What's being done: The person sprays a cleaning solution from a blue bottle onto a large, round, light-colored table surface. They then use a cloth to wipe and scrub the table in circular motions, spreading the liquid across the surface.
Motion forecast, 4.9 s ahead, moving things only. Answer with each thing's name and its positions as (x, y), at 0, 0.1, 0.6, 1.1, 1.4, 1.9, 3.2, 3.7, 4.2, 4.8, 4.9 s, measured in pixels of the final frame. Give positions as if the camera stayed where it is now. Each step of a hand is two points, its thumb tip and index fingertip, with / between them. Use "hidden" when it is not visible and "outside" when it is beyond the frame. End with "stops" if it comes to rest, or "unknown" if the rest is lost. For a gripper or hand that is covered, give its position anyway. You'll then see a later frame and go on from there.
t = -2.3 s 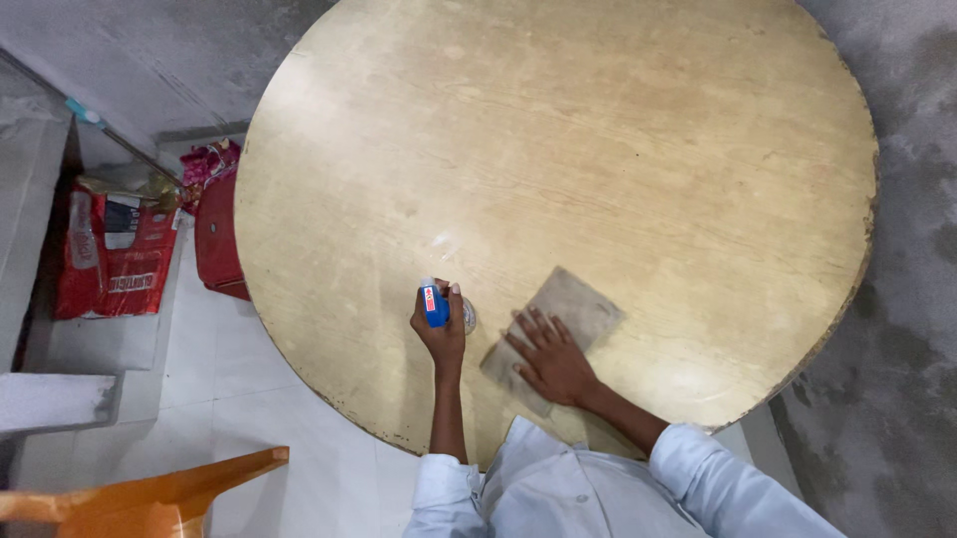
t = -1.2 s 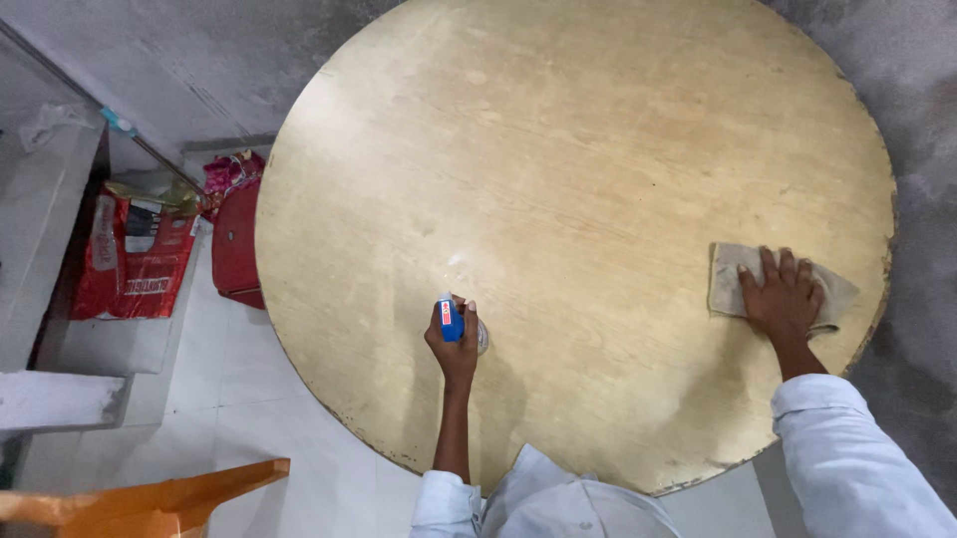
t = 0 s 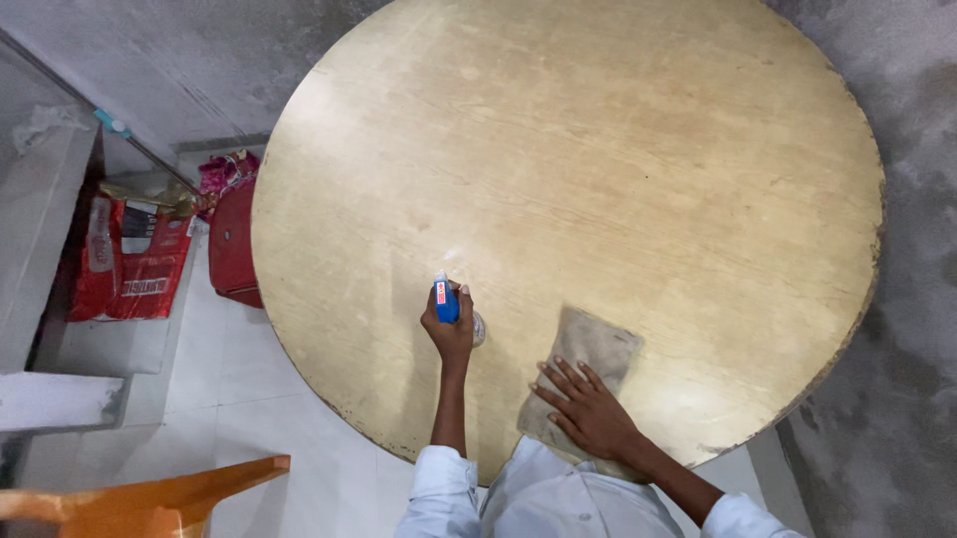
spray bottle with blue head: (453, 306) (452, 308) (453, 309) (454, 311) (464, 307) (434, 290) (349, 241) (331, 234) (337, 234) stops
gray-beige cleaning cloth: (582, 383) (583, 385) (621, 319) (732, 319) (640, 334) (543, 395) (408, 322) (452, 343) (484, 260) (380, 327) (380, 338)
left hand: (464, 287)/(459, 291) (465, 288)/(461, 292) (465, 291)/(460, 293) (468, 295)/(463, 298) (486, 297)/(476, 301) (452, 290)/(448, 279) (369, 236)/(367, 228) (350, 234)/(349, 225) (354, 231)/(351, 224) (356, 234)/(353, 228) (356, 239)/(353, 233)
right hand: (550, 413)/(533, 380) (552, 419)/(534, 387) (597, 331)/(591, 299) (690, 304)/(711, 279) (594, 324)/(614, 297) (503, 394)/(520, 362) (365, 342)/(374, 306) (421, 335)/(446, 310) (446, 245)/(476, 222) (344, 325)/(365, 299) (349, 341)/(381, 321)

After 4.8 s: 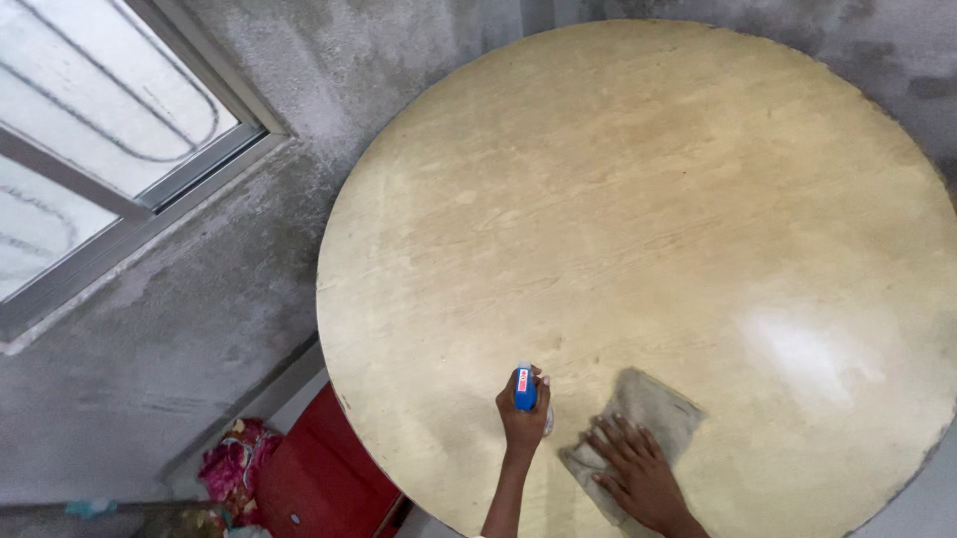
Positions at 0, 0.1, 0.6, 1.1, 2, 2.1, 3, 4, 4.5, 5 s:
spray bottle with blue head: (528, 392) (532, 392) (542, 416) (531, 412) stops
gray-beige cleaning cloth: (634, 441) (640, 452) (647, 451) (652, 369) (693, 419) (699, 395) (671, 442) (712, 399) (671, 410) (659, 409)
left hand: (546, 377)/(538, 375) (552, 382)/(544, 379) (565, 410)/(556, 400) (555, 406)/(547, 398) stops
right hand: (597, 471)/(593, 429) (614, 481)/(622, 437) (619, 419)/(658, 396) (619, 343)/(639, 311) (656, 391)/(665, 359) (663, 362)/(676, 332) (634, 424)/(640, 392) (683, 367)/(701, 338) (629, 387)/(642, 359) (625, 397)/(623, 367)

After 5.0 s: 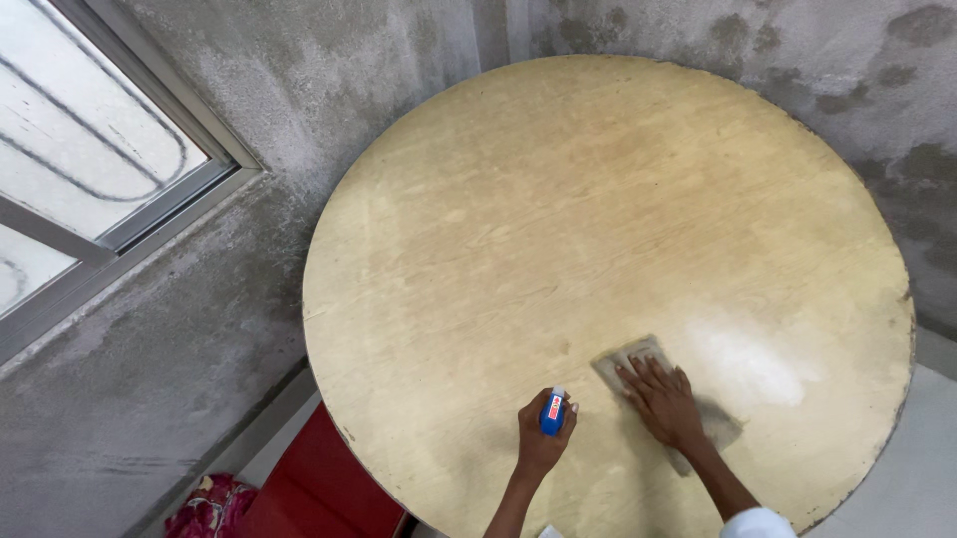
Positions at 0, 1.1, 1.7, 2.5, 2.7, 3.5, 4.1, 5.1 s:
gray-beige cleaning cloth: (661, 400) (657, 344) (713, 340) (556, 371) (601, 342) (758, 351) (677, 331) (647, 443)
right hand: (628, 393)/(622, 365) (645, 335)/(650, 305) (691, 320)/(702, 290) (531, 387)/(513, 367) (583, 339)/(579, 309) (745, 329)/(767, 299) (641, 328)/(633, 299) (622, 478)/(612, 442)

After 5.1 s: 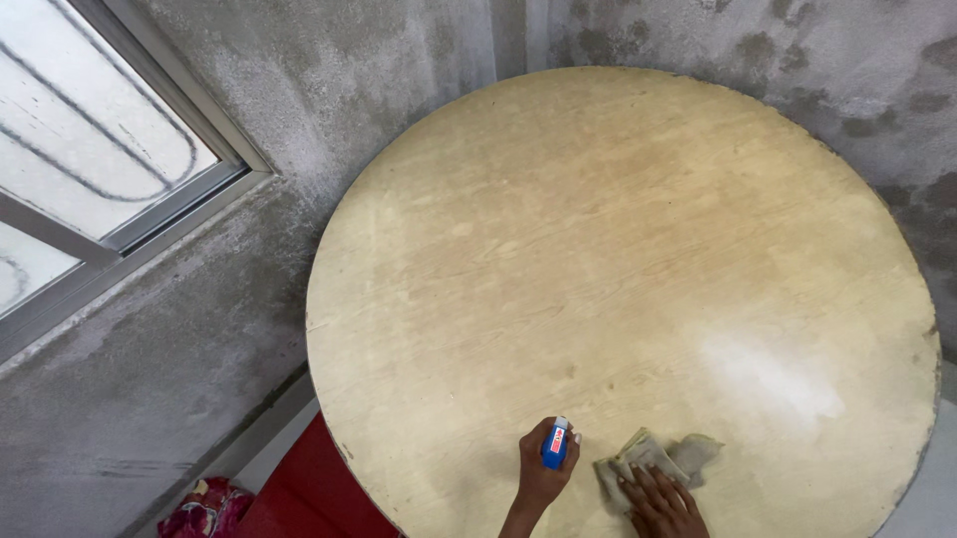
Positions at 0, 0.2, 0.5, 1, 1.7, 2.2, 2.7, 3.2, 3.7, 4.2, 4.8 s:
spray bottle with blue head: (556, 444) (556, 445) (556, 444) (558, 447) (558, 445) (557, 443) (558, 447) (559, 445) (554, 441) (508, 415) (437, 387)
gray-beige cleaning cloth: (653, 471) (642, 462) (607, 407) (609, 369) (651, 469) (626, 436) (591, 387) (634, 483) (620, 472) (598, 451) (501, 407)
left hand: (578, 434)/(568, 428) (578, 435)/(569, 431) (575, 436)/(567, 431) (578, 437)/(568, 431) (580, 435)/(569, 430) (579, 435)/(570, 427) (579, 439)/(571, 434) (581, 437)/(572, 430) (576, 433)/(567, 429) (527, 412)/(520, 400) (452, 381)/(446, 377)
right hand: (626, 506)/(616, 467) (617, 487)/(608, 449) (575, 410)/(566, 376) (581, 373)/(581, 340) (621, 492)/(622, 447) (595, 444)/(594, 405) (565, 399)/(566, 365) (614, 514)/(609, 469) (586, 482)/(581, 438) (564, 446)/(570, 410) (475, 410)/(477, 378)

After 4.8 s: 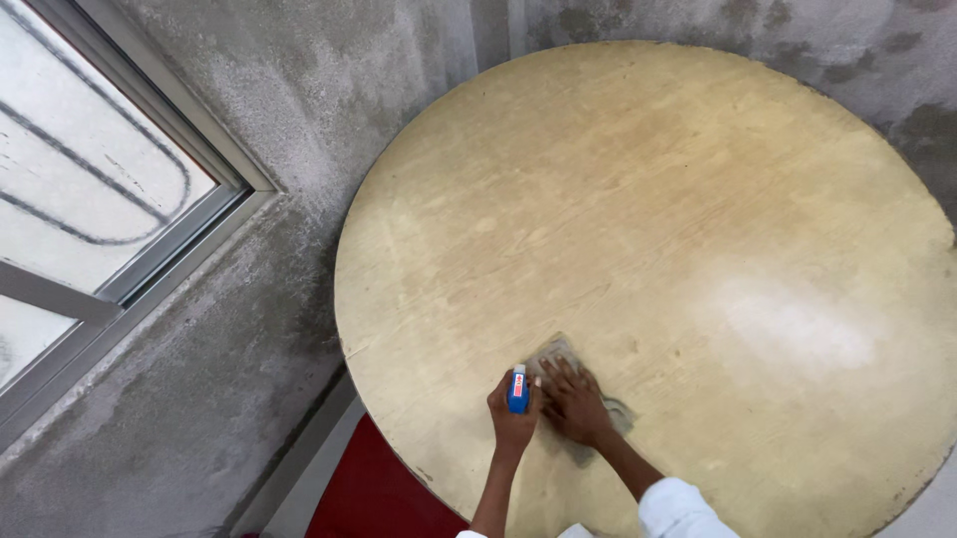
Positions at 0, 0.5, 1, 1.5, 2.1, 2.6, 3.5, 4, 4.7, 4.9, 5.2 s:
gray-beige cleaning cloth: (573, 398) (666, 374) (578, 450) (674, 383) (738, 410) (646, 394) (766, 395) (770, 387) (588, 406) (579, 429) (685, 437)
right hand: (547, 406)/(541, 373) (648, 376)/(658, 345) (563, 460)/(555, 423) (658, 376)/(671, 348) (711, 371)/(749, 351) (613, 390)/(623, 357) (742, 385)/(769, 354) (740, 352)/(773, 331) (562, 414)/(559, 378) (543, 443)/(543, 405) (654, 427)/(666, 388)

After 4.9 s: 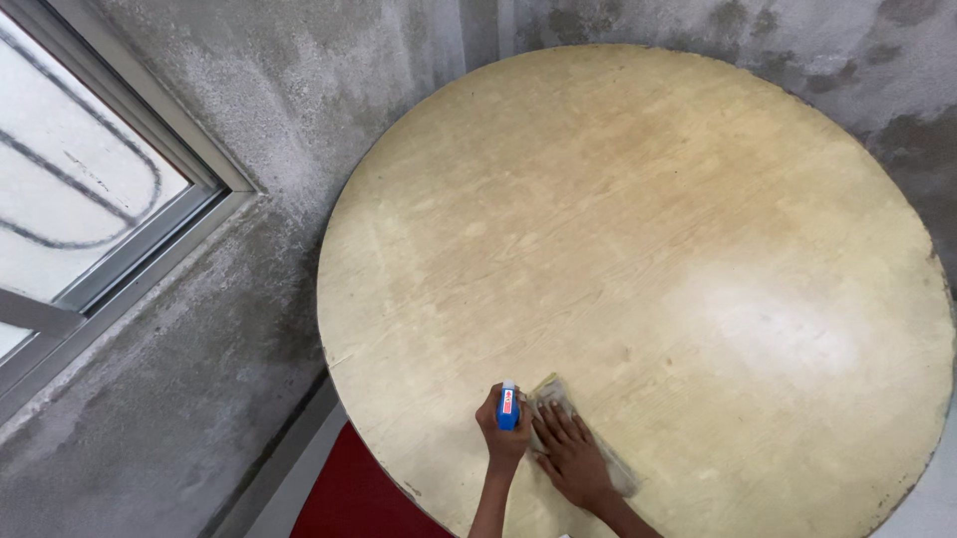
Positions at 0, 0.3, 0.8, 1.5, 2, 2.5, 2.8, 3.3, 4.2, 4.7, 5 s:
spray bottle with blue head: (508, 408) (510, 410) (511, 409) (511, 416) (506, 412) (506, 401) (523, 358) (532, 363) (509, 404) (514, 409) (515, 413)
gray-beige cleaning cloth: (576, 438) (681, 445) (705, 363) (512, 329) (645, 318) (712, 428) (698, 480) (699, 479) (699, 440) (660, 374) (637, 345)
left hand: (522, 398)/(516, 391) (525, 399)/(518, 392) (525, 397)/(519, 391) (523, 399)/(516, 391) (520, 398)/(513, 391) (523, 390)/(516, 382) (544, 361)/(534, 348) (561, 371)/(542, 374) (534, 393)/(527, 396) (531, 391)/(530, 391) (530, 392)/(527, 388)
right hand: (539, 452)/(539, 412) (650, 435)/(662, 395) (675, 340)/(700, 310) (486, 337)/(480, 304) (619, 310)/(629, 280) (694, 412)/(718, 387) (679, 454)/(702, 429) (678, 454)/(701, 428) (674, 418)/(696, 390) (635, 357)/(658, 331) (611, 330)/(632, 303)

